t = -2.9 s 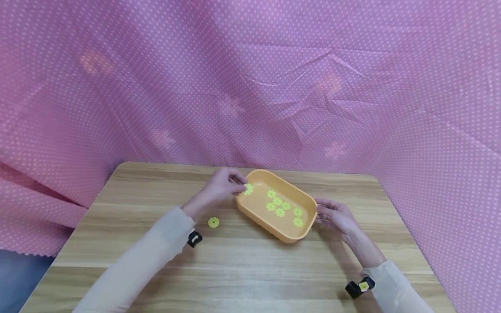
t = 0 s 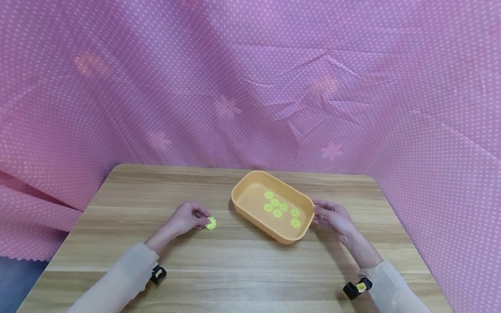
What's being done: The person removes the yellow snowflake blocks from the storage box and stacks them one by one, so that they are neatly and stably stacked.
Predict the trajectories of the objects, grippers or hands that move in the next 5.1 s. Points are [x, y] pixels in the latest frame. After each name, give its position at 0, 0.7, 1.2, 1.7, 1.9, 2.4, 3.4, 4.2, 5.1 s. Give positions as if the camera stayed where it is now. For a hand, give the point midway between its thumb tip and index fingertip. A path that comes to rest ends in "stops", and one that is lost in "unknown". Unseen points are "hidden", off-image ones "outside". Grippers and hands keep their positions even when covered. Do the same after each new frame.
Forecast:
left hand: [207, 221] [206, 221] [206, 221] [206, 217] [206, 209] [216, 194] [254, 191] [266, 198] [265, 203]

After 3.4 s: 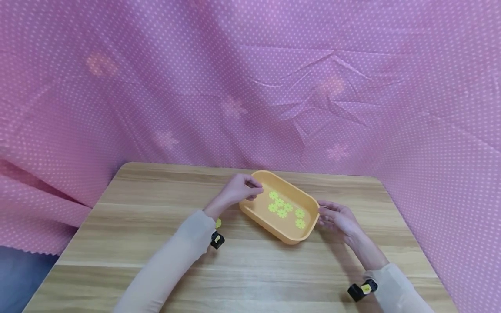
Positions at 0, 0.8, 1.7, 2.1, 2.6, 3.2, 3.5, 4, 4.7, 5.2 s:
left hand: [259, 190] [270, 198] [269, 202] [269, 204] [270, 206] [270, 207] [269, 206] [269, 205] [269, 199] [268, 198]

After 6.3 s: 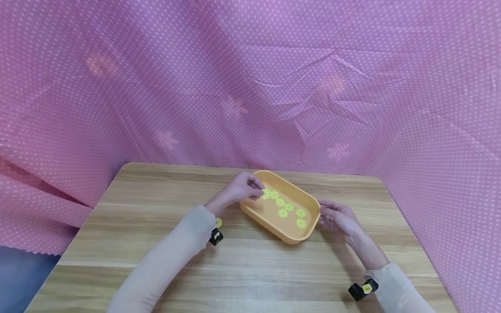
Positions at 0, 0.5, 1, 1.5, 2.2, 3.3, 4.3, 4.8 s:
yellow snowflake block: [265, 194] [259, 194] [250, 195] [236, 199] [220, 207] [215, 218] [217, 223] [217, 222]
left hand: [259, 192] [253, 192] [244, 192] [229, 196] [214, 206] [209, 216] stops

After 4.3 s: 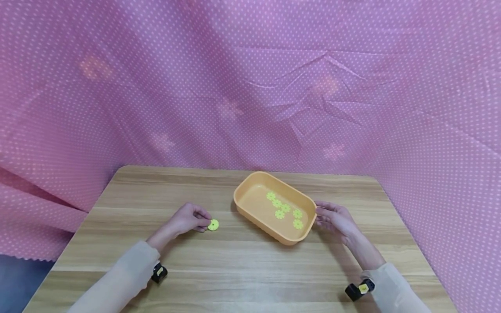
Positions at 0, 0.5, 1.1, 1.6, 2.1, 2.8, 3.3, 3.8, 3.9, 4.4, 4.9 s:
left hand: [208, 222] [208, 221] [213, 204] [236, 195] [252, 187] [265, 187] [269, 188] [268, 190] [267, 190] [266, 194] [266, 194]

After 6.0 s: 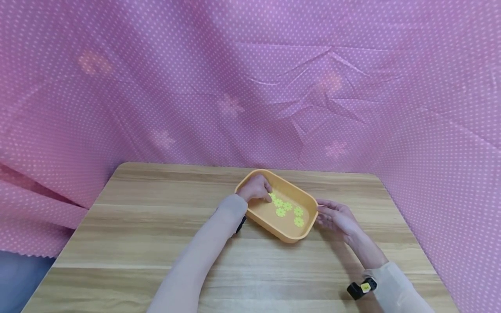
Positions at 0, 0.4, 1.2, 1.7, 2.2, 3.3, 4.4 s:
yellow snowflake block: [272, 197] [272, 196] [271, 198] [271, 199] [271, 200] [268, 197] [257, 190]
left hand: [267, 196] [269, 196] [268, 198] [267, 199] [268, 199] [266, 195] [255, 186]

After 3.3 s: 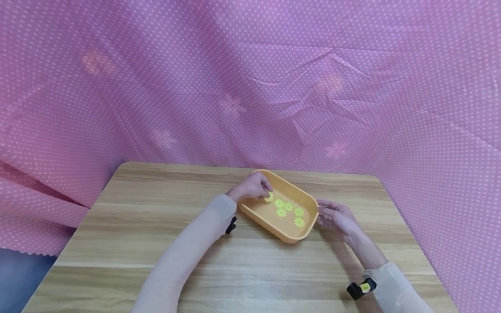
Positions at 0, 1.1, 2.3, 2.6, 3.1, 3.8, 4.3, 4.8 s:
yellow snowflake block: [268, 197] [258, 189] [228, 197] [224, 204] [215, 215] [214, 218] [214, 220] [213, 222]
left hand: [266, 195] [255, 185] [223, 191] [218, 199] [211, 210] [210, 213] [210, 216] [209, 218]

